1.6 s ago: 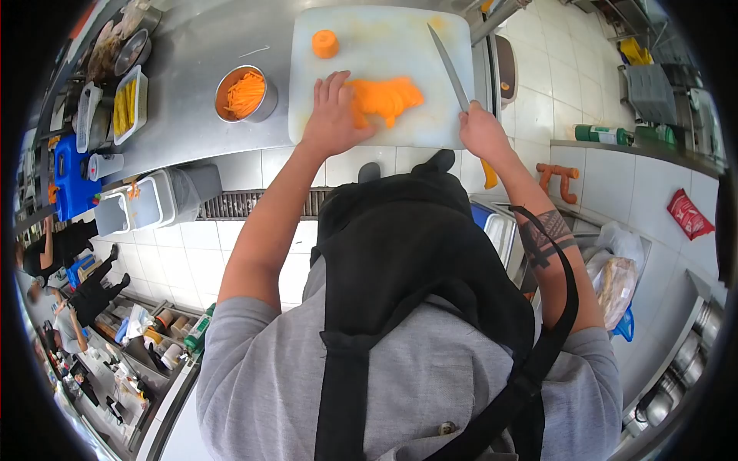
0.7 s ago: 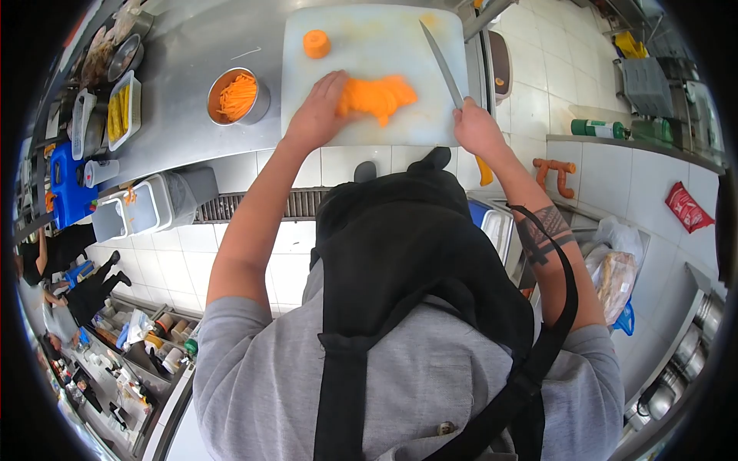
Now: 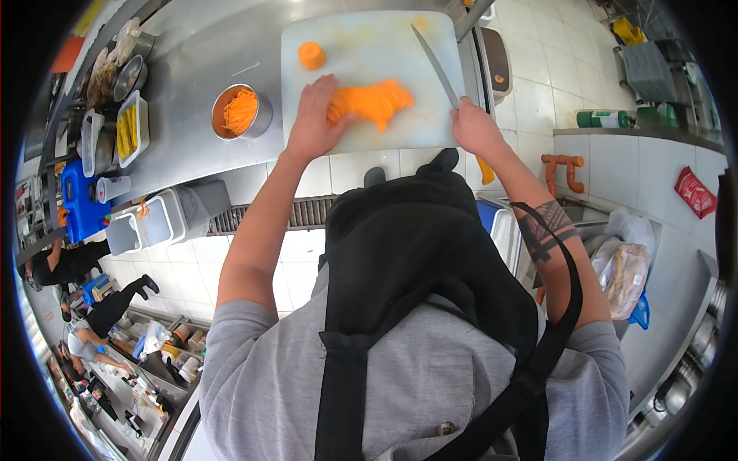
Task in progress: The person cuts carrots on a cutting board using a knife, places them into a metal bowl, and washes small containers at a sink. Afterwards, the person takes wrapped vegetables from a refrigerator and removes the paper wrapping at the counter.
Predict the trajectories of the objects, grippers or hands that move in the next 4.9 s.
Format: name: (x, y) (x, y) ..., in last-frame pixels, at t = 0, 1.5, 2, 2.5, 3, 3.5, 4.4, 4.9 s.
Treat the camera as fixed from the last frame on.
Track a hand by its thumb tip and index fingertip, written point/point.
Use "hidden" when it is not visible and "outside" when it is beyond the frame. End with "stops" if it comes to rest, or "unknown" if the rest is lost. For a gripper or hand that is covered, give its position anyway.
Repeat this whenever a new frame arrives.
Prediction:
pile of carrot slices: (369, 103) (377, 75) (380, 100) (345, 103) (344, 103) (339, 104) (367, 106) (339, 106)
left hand: (351, 114)/(340, 82) (421, 162)/(393, 154) (391, 125)/(380, 81) (409, 106)/(407, 79) (410, 107)/(410, 88) (408, 105)/(410, 80) (368, 125)/(364, 84) (408, 109)/(403, 89)

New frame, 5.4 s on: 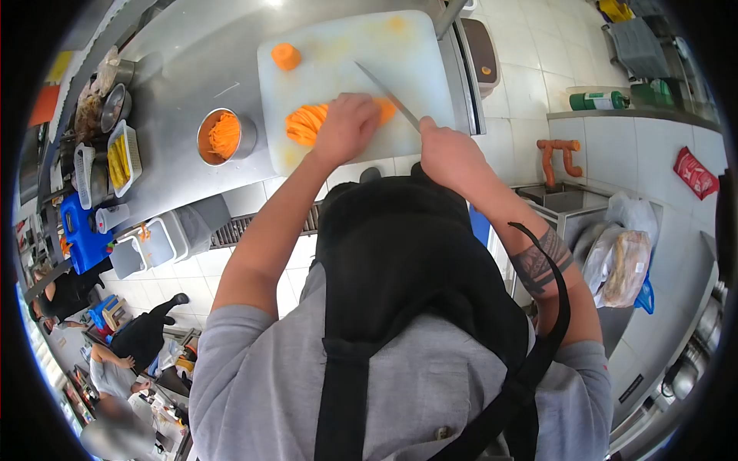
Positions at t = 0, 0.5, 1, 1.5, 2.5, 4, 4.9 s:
yellow-handled kitchen knife: (402, 108) (401, 111) (397, 118) (394, 111) (387, 112) (379, 119) (367, 111)
left hand: (376, 119)/(378, 110) (375, 116)/(378, 109) (375, 116)/(378, 109) (373, 116)/(379, 109) (373, 117)/(377, 111) (357, 120)/(364, 114) (358, 118)/(364, 112)
right hand: (434, 146)/(435, 139) (427, 146)/(430, 141) (419, 156)/(421, 150) (420, 144)/(421, 137) (409, 149)/(410, 141) (396, 161)/(400, 151) (388, 151)/(392, 141)

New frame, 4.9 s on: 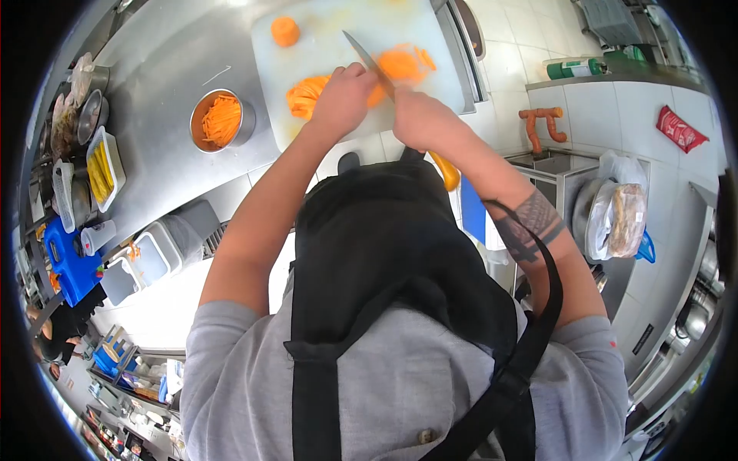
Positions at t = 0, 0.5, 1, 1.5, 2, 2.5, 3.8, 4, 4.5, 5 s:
yellow-handled kitchen knife: (382, 77) (382, 80) (382, 86) (376, 92) (372, 83) (370, 93) (362, 90) (358, 83) (372, 95) (393, 85)
pile of carrot slices: (309, 95) (304, 96) (304, 95) (304, 95) (302, 95) (302, 95) (302, 94) (300, 95) (335, 93) (360, 89)
left hand: (368, 88)/(373, 82) (358, 96)/(363, 90) (360, 97)/(365, 91) (363, 96)/(366, 90) (359, 96)/(361, 92) (358, 95)/(358, 94) (349, 97)/(349, 97) (349, 97)/(349, 97) (342, 105)/(331, 79) (378, 109)/(373, 67)
right hand: (407, 116)/(408, 107) (406, 125)/(408, 118) (403, 138)/(407, 130) (396, 135)/(397, 125) (394, 128)/(396, 118) (389, 135)/(392, 125) (383, 138)/(386, 126) (380, 135)/(383, 125) (395, 133)/(396, 120) (413, 117)/(417, 110)

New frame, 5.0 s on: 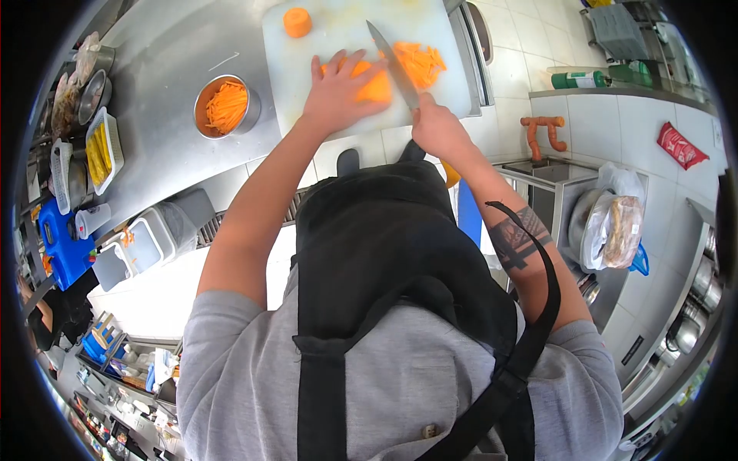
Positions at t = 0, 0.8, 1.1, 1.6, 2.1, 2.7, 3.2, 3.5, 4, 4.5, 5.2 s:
yellow-handled kitchen knife: (402, 83) (398, 77) (391, 75) (388, 80) (381, 79) (380, 86) (376, 70) (373, 70) (377, 81) (393, 83) (372, 82)
left hand: (385, 106)/(383, 63) (367, 88)/(371, 78) (366, 89)/(372, 78) (366, 89)/(373, 78) (365, 90)/(371, 82) (356, 83)/(369, 80) (362, 82)/(366, 79) (363, 83)/(367, 77) (361, 91)/(364, 68) (378, 110)/(365, 69) (350, 84)/(355, 78)
right hand: (420, 116)/(424, 109) (423, 121)/(424, 109) (413, 117)/(413, 105) (409, 135)/(410, 126) (401, 123)/(403, 113) (396, 127)/(400, 120) (392, 122)/(394, 116) (389, 113)/(391, 103) (391, 121)/(396, 113) (407, 110)/(416, 108) (393, 122)/(396, 114)

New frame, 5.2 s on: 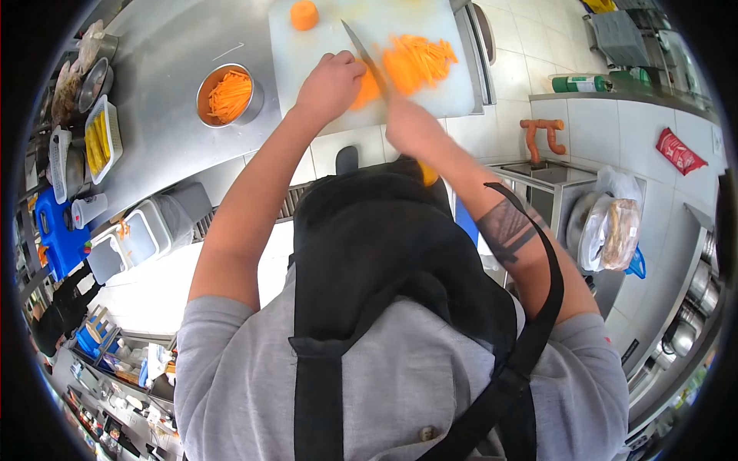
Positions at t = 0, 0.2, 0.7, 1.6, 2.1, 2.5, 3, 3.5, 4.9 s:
yellow-handled kitchen knife: (377, 76) (378, 71) (370, 74) (365, 74) (357, 76) (370, 75) (369, 74) (382, 82) (362, 79)
pile of carrot slices: (364, 89) (366, 88) (363, 90) (356, 93) (352, 95) (341, 84) (340, 78) (354, 84) (357, 94)
left hand: (356, 78)/(360, 71) (354, 76)/(359, 73) (357, 77)/(360, 73) (348, 77)/(351, 73) (347, 78)/(347, 75) (358, 109)/(334, 87) (334, 95)/(328, 75) (346, 92)/(352, 65) (347, 92)/(351, 82)
right hand: (397, 116)/(400, 109) (402, 128)/(404, 121) (387, 115)/(389, 104) (383, 132)/(385, 120) (373, 121)/(375, 110) (393, 117)/(395, 104) (395, 119)/(396, 106) (410, 124)/(410, 113) (384, 123)/(386, 111)

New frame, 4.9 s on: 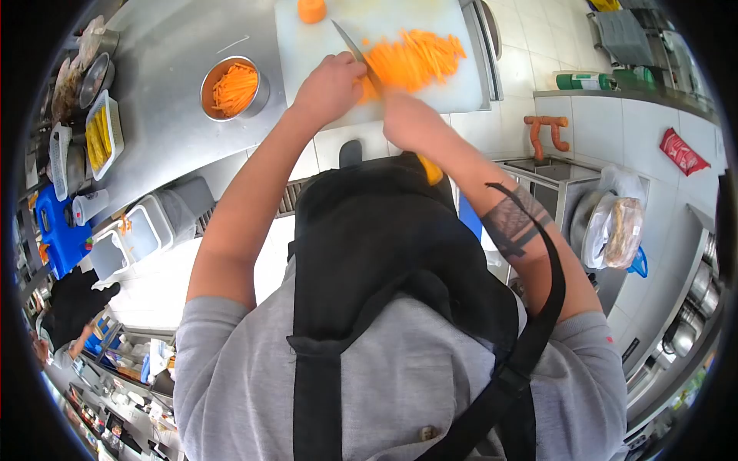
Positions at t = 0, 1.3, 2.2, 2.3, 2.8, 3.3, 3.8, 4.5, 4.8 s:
yellow-handled kitchen knife: (370, 73) (365, 71) (356, 75) (357, 72) (354, 81) (355, 80) (353, 81) (349, 83) (346, 83)
pile of carrot slices: (366, 88) (356, 86) (357, 92) (356, 91) (354, 91) (353, 92) (345, 87) (345, 91) (343, 92)
left hand: (355, 86)/(359, 75) (348, 88)/(348, 79) (348, 85)/(349, 80) (345, 85)/(348, 80) (344, 88)/(346, 80) (344, 87)/(346, 82) (339, 101)/(340, 95) (334, 93)/(337, 92) (325, 97)/(334, 95)
right hand: (393, 117)/(394, 105) (394, 126)/(395, 116) (379, 119)/(381, 106) (382, 123)/(384, 109) (378, 129)/(380, 117) (380, 136)/(383, 127) (377, 126)/(380, 115) (372, 131)/(375, 118) (370, 130)/(372, 115)

